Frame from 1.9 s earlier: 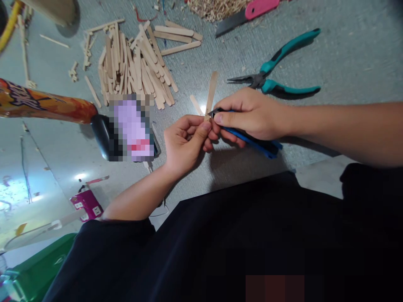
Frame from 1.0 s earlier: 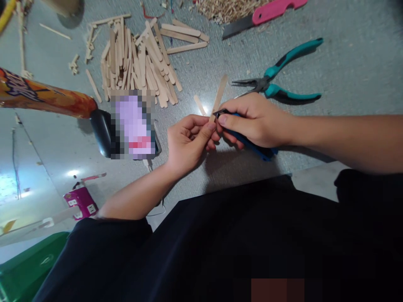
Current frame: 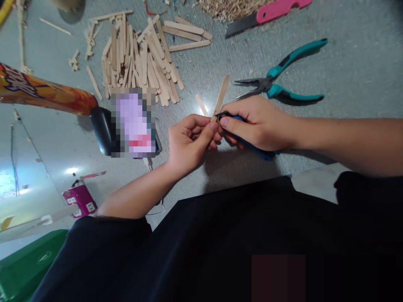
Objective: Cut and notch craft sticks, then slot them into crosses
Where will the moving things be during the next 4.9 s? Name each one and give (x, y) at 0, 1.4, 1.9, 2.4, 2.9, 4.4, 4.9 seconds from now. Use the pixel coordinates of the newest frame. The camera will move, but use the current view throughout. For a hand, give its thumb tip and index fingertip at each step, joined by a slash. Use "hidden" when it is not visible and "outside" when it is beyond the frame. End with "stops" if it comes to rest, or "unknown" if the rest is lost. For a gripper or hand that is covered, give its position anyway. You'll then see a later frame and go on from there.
blue and black utility knife: (247, 138) (245, 140) (246, 138) (247, 138) (252, 115) hidden (317, 36)
wooden craft stick: (219, 105) (220, 108) (220, 107) (221, 107) (220, 107) (244, 161) (230, 127)
left hand: (225, 119)/(213, 129) (226, 120)/(213, 131) (226, 119)/(215, 131) (229, 125)/(215, 133) (220, 119)/(214, 124) (233, 161)/(231, 164) (221, 136)/(222, 137)
right hand: (217, 125)/(228, 137) (212, 131)/(226, 140) (212, 131)/(227, 140) (216, 131)/(230, 141) (215, 101)/(230, 102) unknown

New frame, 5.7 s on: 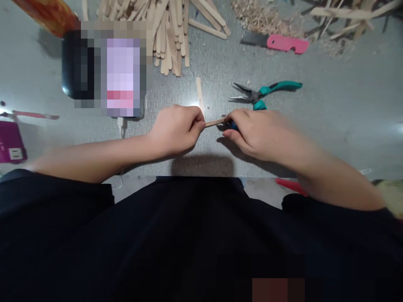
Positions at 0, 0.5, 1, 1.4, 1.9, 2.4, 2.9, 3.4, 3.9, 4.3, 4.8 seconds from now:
blue and black utility knife: (234, 126) (246, 129) (247, 130) (247, 130) (245, 131) (245, 131) (246, 128) stops
right hand: (221, 128)/(224, 124) (213, 133)/(217, 121) (213, 131)/(220, 123) (212, 130)/(221, 124) (210, 131)/(218, 123) (207, 130)/(215, 122) (213, 128)/(223, 122) (214, 129)/(220, 125) stops

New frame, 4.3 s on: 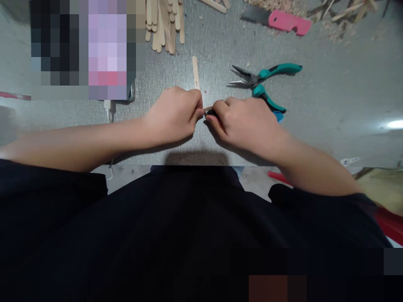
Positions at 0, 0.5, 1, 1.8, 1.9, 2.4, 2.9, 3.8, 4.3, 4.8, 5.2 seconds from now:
blue and black utility knife: (244, 115) (245, 114) (245, 116) (246, 114) (246, 114) (222, 113) (242, 111) (237, 109) (242, 103) (226, 119) (224, 119)
wooden craft stick: (207, 109) (207, 108) (207, 109) (209, 106) (208, 106) (209, 105) (209, 101) (209, 114) stops
left hand: (196, 111)/(197, 113) (198, 110)/(196, 114) (196, 112)/(195, 110) (200, 108)/(196, 116) (201, 107)/(195, 116) (201, 106)/(194, 117) (210, 105)/(198, 114) (219, 109)/(203, 116) (200, 112)/(198, 116) (203, 115)/(198, 121) (202, 115)/(198, 121)
right hand: (209, 116)/(216, 113) (209, 116)/(216, 113) (208, 116)/(215, 115) (210, 113)/(217, 111) (211, 115)/(216, 111) (212, 115)/(215, 115) (220, 83)/(227, 99) (217, 121)/(219, 123) (222, 107)/(227, 108) (219, 121)/(222, 116) (215, 120)/(220, 116)

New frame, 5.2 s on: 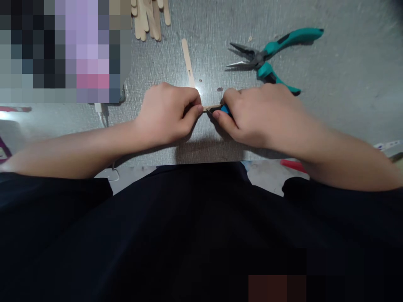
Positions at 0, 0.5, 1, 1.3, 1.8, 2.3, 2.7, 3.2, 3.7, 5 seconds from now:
blue and black utility knife: (225, 110) (225, 110) (251, 112) (250, 114) (250, 111) (222, 111) (250, 104) (250, 104) (252, 105) (235, 99)
wooden craft stick: (207, 108) (207, 108) (206, 108) (205, 107) (205, 105) (204, 99) (205, 101) (204, 101) (204, 101) (208, 112)
left hand: (199, 108)/(197, 115) (198, 109)/(194, 113) (198, 114)/(194, 116) (198, 114)/(195, 117) (199, 109)/(197, 114) (196, 101)/(194, 107) (198, 102)/(195, 108) (200, 103)/(195, 107) (197, 102)/(194, 105) (202, 110)/(195, 113)
right hand: (214, 113)/(222, 107) (212, 114)/(221, 105) (212, 116)/(221, 105) (212, 115)/(221, 109) (212, 111)/(219, 105) (214, 114)/(215, 104) (212, 109)/(219, 100) (210, 109)/(216, 101) (208, 110)/(218, 103) (220, 101)/(231, 108)

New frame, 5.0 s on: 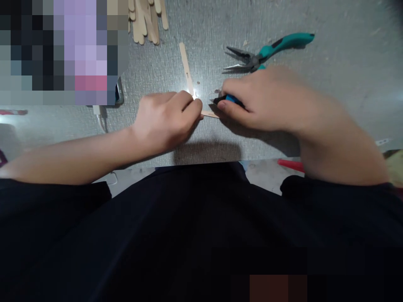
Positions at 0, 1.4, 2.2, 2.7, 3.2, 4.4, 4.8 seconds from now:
blue and black utility knife: (232, 101) (232, 107) (222, 104) (226, 106) (226, 112) (212, 108) (213, 99)
wooden craft stick: (206, 114) (207, 110) (208, 108) (208, 108) (209, 108) (207, 105) (209, 88)
left hand: (200, 112)/(193, 115) (194, 116)/(201, 124) (192, 119)/(200, 126) (192, 115)/(196, 125) (192, 115)/(198, 123) (189, 117)/(194, 128) (202, 104)/(198, 110)
right hand: (218, 103)/(228, 110) (219, 109)/(223, 118) (222, 116)/(225, 122) (219, 115)/(220, 120) (218, 114)/(218, 119) (224, 121)/(221, 130) (221, 109)/(219, 100)

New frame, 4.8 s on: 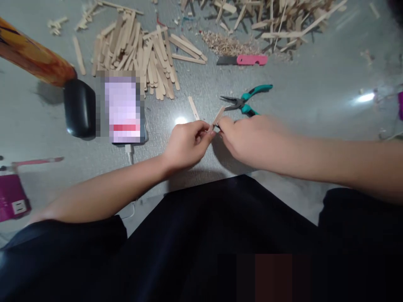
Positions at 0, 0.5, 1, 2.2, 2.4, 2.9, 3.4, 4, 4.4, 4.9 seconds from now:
blue and black utility knife: (218, 128) (218, 130) (219, 133) (224, 124) (235, 140) (238, 141) (233, 134) (228, 127) (220, 122) (212, 129)
wooden craft stick: (215, 122) (204, 117) (205, 117) (205, 115) (205, 116) (206, 118) (207, 114) (207, 114) (208, 115) (208, 118)
left hand: (212, 133)/(208, 137) (204, 124)/(202, 137) (207, 121)/(199, 141) (217, 119)/(203, 136) (217, 120)/(207, 133) (215, 124)/(208, 135) (216, 118)/(205, 134) (216, 117)/(205, 134) (220, 120)/(207, 136) (222, 124)/(205, 137)
right hand: (226, 135)/(221, 128) (209, 130)/(215, 134) (210, 133)/(209, 134) (213, 120)/(220, 134) (211, 119)/(219, 134) (207, 119)/(219, 132) (211, 115)/(215, 130) (213, 114)/(218, 131) (214, 119)/(215, 135) (211, 131)/(205, 133)

